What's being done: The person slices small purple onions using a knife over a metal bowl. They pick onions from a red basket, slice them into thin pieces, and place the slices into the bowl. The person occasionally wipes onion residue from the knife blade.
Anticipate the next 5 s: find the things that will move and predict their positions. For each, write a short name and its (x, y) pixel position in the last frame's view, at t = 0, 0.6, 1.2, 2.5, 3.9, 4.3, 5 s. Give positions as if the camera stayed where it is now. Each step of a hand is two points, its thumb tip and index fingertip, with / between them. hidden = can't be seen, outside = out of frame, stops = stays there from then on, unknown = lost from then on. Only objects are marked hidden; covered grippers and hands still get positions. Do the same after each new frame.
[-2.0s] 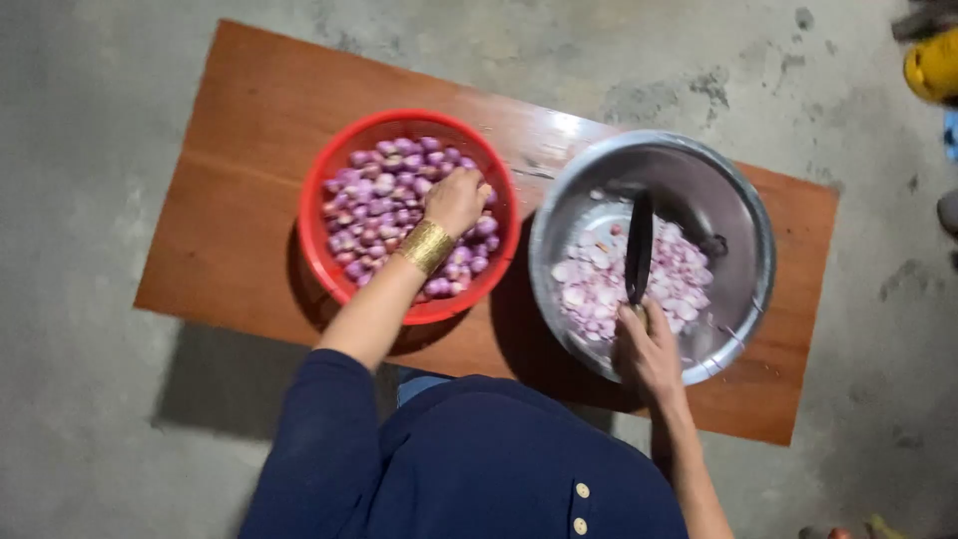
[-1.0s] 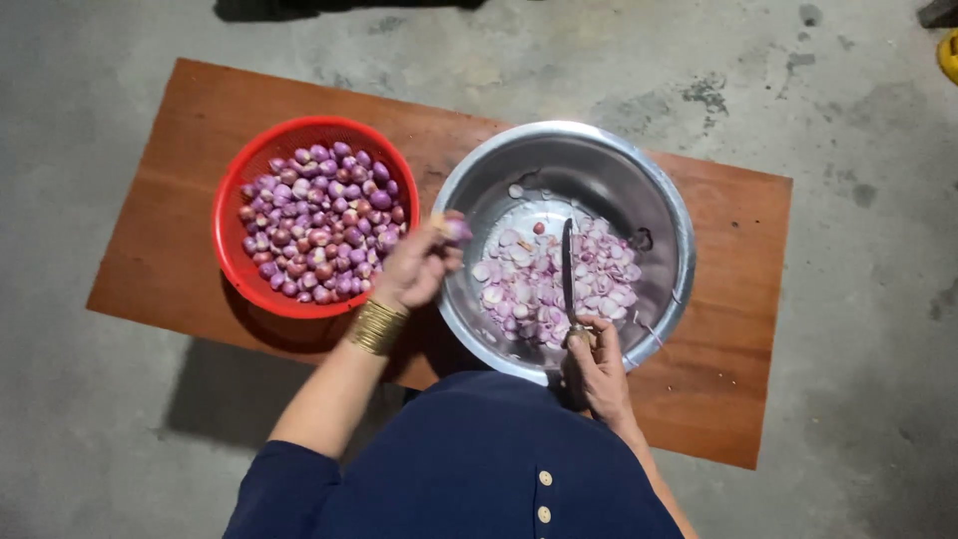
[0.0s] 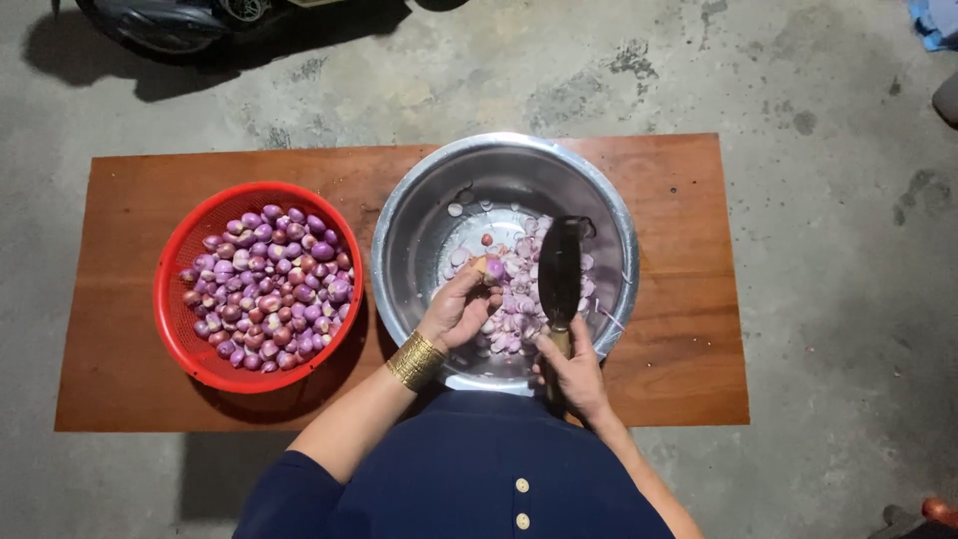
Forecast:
dark-bladed slicing knife with wooden handle: (560, 284) (502, 274) (494, 262) (492, 259) (494, 247) (488, 267) (499, 248)
small peeled purple onion: (493, 269) (476, 263) (471, 261) (478, 262) (484, 258) (462, 245) (484, 251)
left hand: (485, 267)/(492, 256) (468, 249)/(468, 252) (471, 253)/(470, 261) (477, 253)/(476, 257) (481, 250)/(486, 253) (464, 229)/(472, 230) (480, 242)/(485, 247)
right hand: (537, 339)/(551, 311) (520, 328)/(513, 302) (506, 313)/(499, 290) (501, 311)/(494, 286) (507, 288)/(502, 266) (507, 317)/(501, 290) (510, 290)/(507, 266)

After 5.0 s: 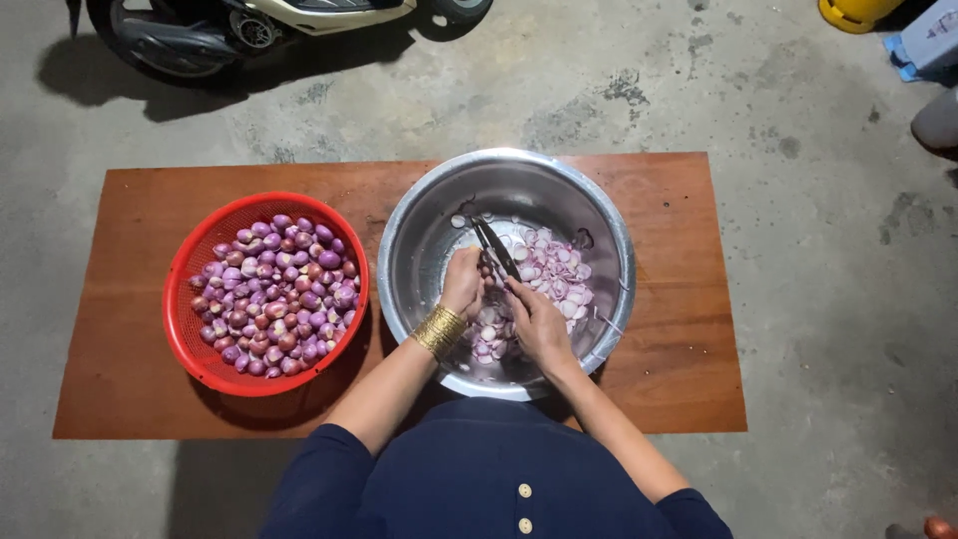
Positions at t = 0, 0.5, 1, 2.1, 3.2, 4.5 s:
dark-bladed slicing knife with wooden handle: (500, 258) (487, 275) (493, 268) (499, 260) (496, 260) (505, 262)
small peeled purple onion: (485, 262) (462, 260) (468, 251) (475, 246) (478, 256) (485, 256)
left hand: (481, 253)/(487, 258) (456, 250)/(465, 255) (473, 247)/(481, 245) (471, 254)/(480, 255) (471, 254)/(476, 249) (493, 264)/(497, 250)
right hand: (511, 298)/(508, 275) (506, 322)/(499, 297) (507, 315)/(502, 292) (514, 306)/(509, 283) (504, 308)/(499, 286) (520, 306)/(515, 283)

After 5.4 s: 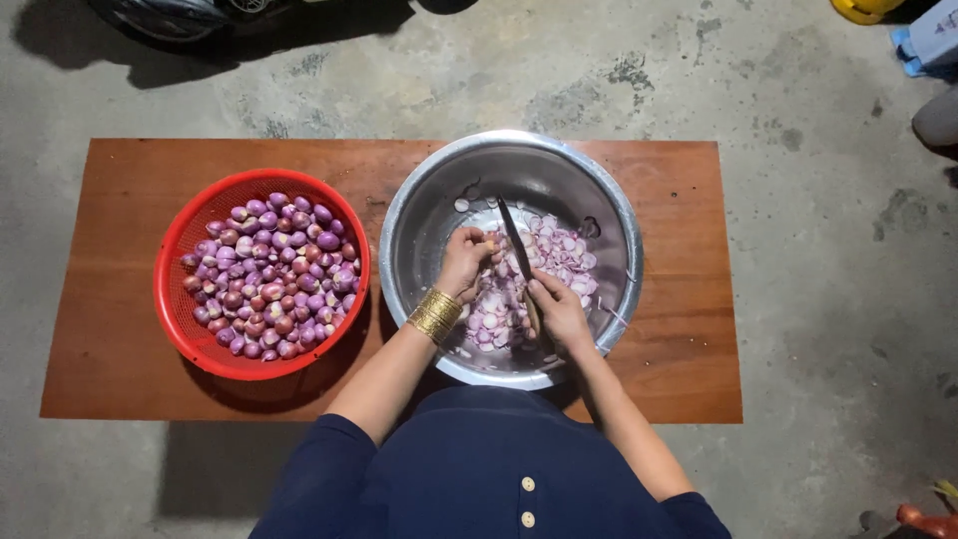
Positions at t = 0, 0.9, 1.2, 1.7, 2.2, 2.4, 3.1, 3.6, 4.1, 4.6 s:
dark-bladed slicing knife with wooden handle: (518, 253) (524, 267) (588, 275) (602, 286) (576, 281) (532, 270) (523, 269) (509, 264) (501, 264) (503, 256)
small peeled purple onion: hidden hidden hidden hidden (336, 249) (408, 241) (482, 250) (485, 246) (474, 246) (474, 238)
left hand: (498, 245)/(481, 232) (530, 298)/(545, 280) (457, 306)/(463, 291) (325, 286)/(304, 270) (339, 253)/(341, 241) (394, 232)/(416, 225) (474, 249)/(481, 240) (492, 237)/(495, 233) (475, 250)/(477, 248) (475, 244)/(482, 236)
right hand: (532, 284)/(530, 268) (540, 329)/(561, 288) (596, 332)/(625, 294) (608, 337)/(628, 316) (589, 333)/(603, 309) (552, 326)/(559, 300) (536, 323)/(541, 299) (523, 319)/(524, 296) (512, 321)/(508, 301) (510, 310)/(507, 292)

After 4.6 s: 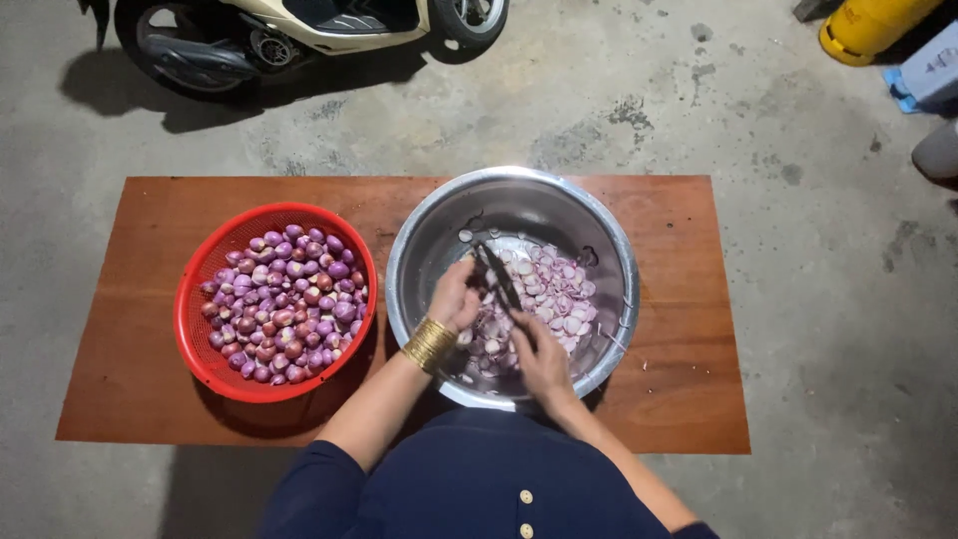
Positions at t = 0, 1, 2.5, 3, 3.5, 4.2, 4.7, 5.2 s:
dark-bladed slicing knife with wooden handle: (503, 284) (508, 271) (508, 271) (514, 266) (506, 290) (511, 271) (505, 282) (518, 273)
small peeled purple onion: (476, 268) (493, 274) (491, 274) (502, 274) (482, 274) (497, 273) (483, 272) (503, 273)
left hand: (476, 273)/(484, 266) (485, 281)/(495, 278) (488, 265)/(490, 271) (500, 268)/(503, 275) (497, 264)/(501, 271) (494, 267)/(496, 273) (493, 277)/(496, 265) (500, 277)/(499, 276)
right hand: (510, 337)/(507, 319) (517, 322)/(515, 302) (523, 320)/(520, 302) (530, 309)/(526, 291) (526, 341)/(523, 319) (527, 320)/(525, 301) (523, 332)/(520, 312) (533, 318)/(532, 299)

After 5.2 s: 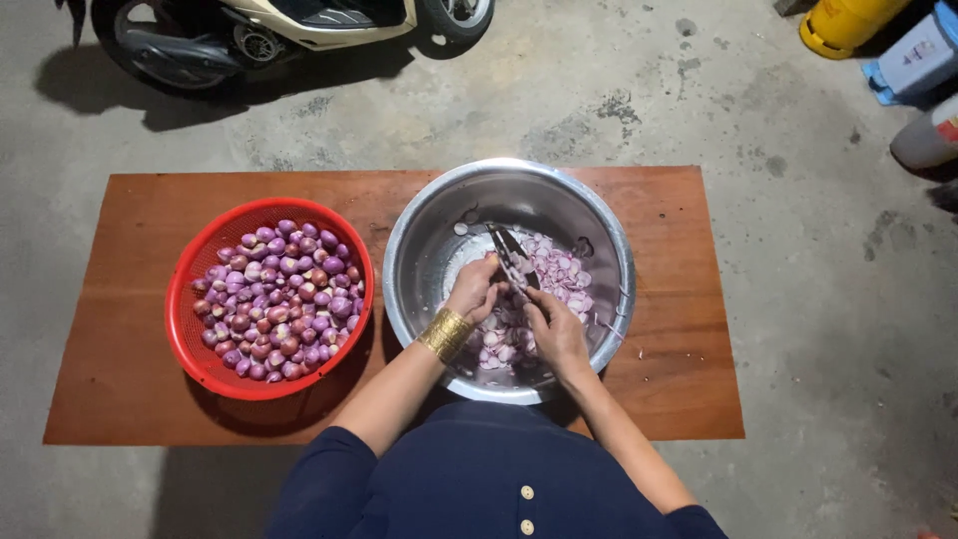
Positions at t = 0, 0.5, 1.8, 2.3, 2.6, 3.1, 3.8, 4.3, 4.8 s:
dark-bladed slicing knife with wooden handle: (513, 262) (506, 271) (559, 272) (559, 270) (555, 268) (557, 283) (479, 283) (480, 272) (503, 276)
small peeled purple onion: hidden hidden hidden hidden hidden hidden (328, 296) (421, 254) (452, 259)
left hand: (494, 267)/(493, 266) (498, 257)/(500, 245) (502, 271)/(491, 260) (489, 271)/(494, 269) (473, 252)/(483, 258) (449, 253)/(444, 234) (350, 298)/(336, 290) (410, 246)/(429, 233) (444, 253)/(451, 240)
right hand: (529, 307)/(527, 288) (523, 321)/(521, 302) (571, 315)/(574, 294) (570, 314)/(574, 291) (570, 316)/(572, 293) (565, 336)/(569, 317) (501, 330)/(502, 311) (493, 323)/(497, 301) (514, 326)/(519, 306)

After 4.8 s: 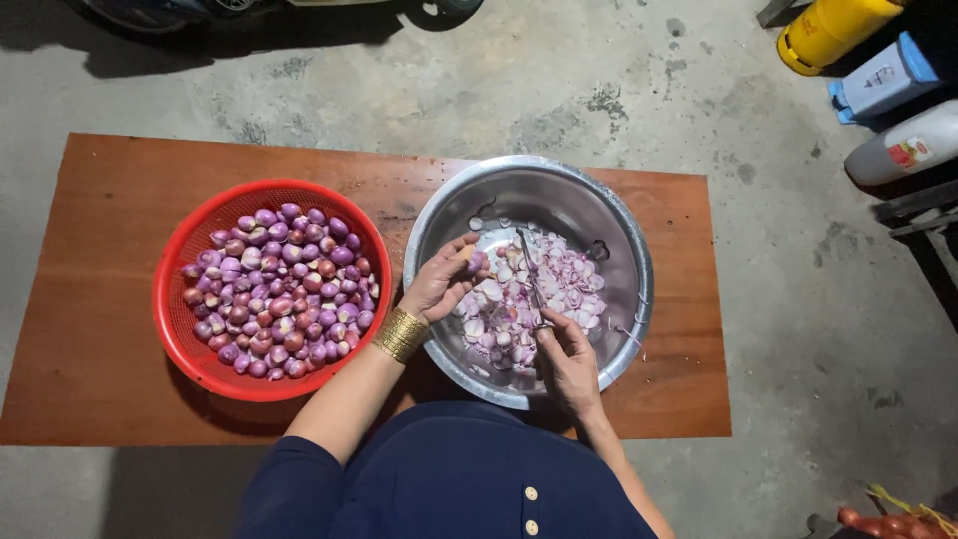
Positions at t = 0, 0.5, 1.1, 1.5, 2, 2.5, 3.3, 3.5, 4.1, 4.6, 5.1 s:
dark-bladed slicing knife with wooden handle: (531, 280) (510, 272) (492, 271) (488, 273) (508, 251) (506, 263) (502, 258) (499, 257) (496, 253) (513, 260) (505, 270)
small peeled purple onion: (476, 259) (488, 261) (473, 256) (469, 257) (496, 260) (487, 250) (481, 240) (477, 237) (478, 237) (496, 252) (481, 242)
left hand: (469, 253)/(475, 239) (487, 257)/(489, 247) (466, 243)/(470, 246) (466, 243)/(468, 245) (493, 251)/(490, 258) (484, 237)/(486, 246) (475, 232)/(478, 230) (480, 233)/(477, 228) (473, 227)/(480, 231) (494, 244)/(495, 246) (478, 241)/(481, 234)
right hand: (542, 333)/(546, 312) (522, 325)/(525, 305) (512, 329)/(511, 310) (502, 331)/(503, 312) (515, 294)/(515, 278) (515, 313)/(515, 293) (515, 313)/(515, 294) (514, 314)/(513, 294) (509, 304)/(510, 286) (517, 302)/(521, 286) (521, 325)/(521, 307)

